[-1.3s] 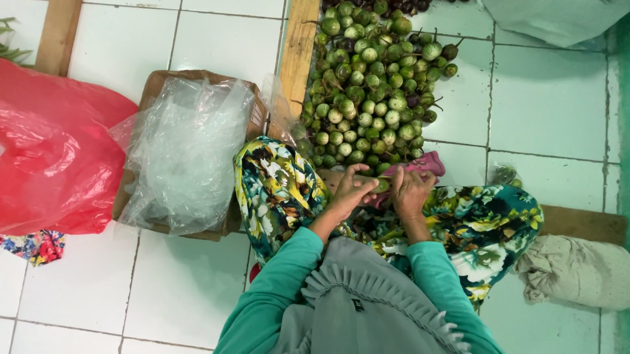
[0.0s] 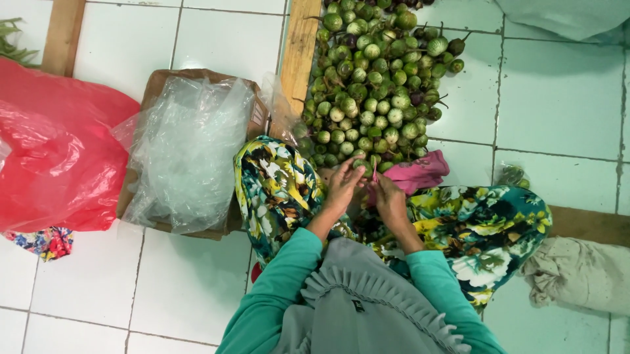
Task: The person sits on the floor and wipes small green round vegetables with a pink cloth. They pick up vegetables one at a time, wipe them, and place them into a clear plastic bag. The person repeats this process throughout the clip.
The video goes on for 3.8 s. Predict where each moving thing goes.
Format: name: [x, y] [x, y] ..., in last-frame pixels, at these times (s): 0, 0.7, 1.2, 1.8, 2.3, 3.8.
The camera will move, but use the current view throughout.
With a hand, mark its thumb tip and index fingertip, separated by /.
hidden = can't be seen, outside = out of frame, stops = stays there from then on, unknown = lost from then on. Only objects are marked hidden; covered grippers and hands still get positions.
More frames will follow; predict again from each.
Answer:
pink cloth: [413, 174] [412, 166] [425, 163] [426, 165] [427, 167] [417, 166]
small round green eggplant: [363, 168] [377, 174] [386, 179] [390, 176] [384, 184] [382, 190]
left hand: [364, 167]/[361, 157] [382, 181]/[378, 175] [390, 189]/[389, 168] [387, 186]/[387, 173] [390, 180]/[389, 181] [383, 175]/[389, 186]
right hand: [370, 182]/[370, 171] [370, 175]/[364, 163] [412, 163]/[405, 165] [404, 163]/[397, 169] [394, 164]/[392, 180] [406, 166]/[400, 158]

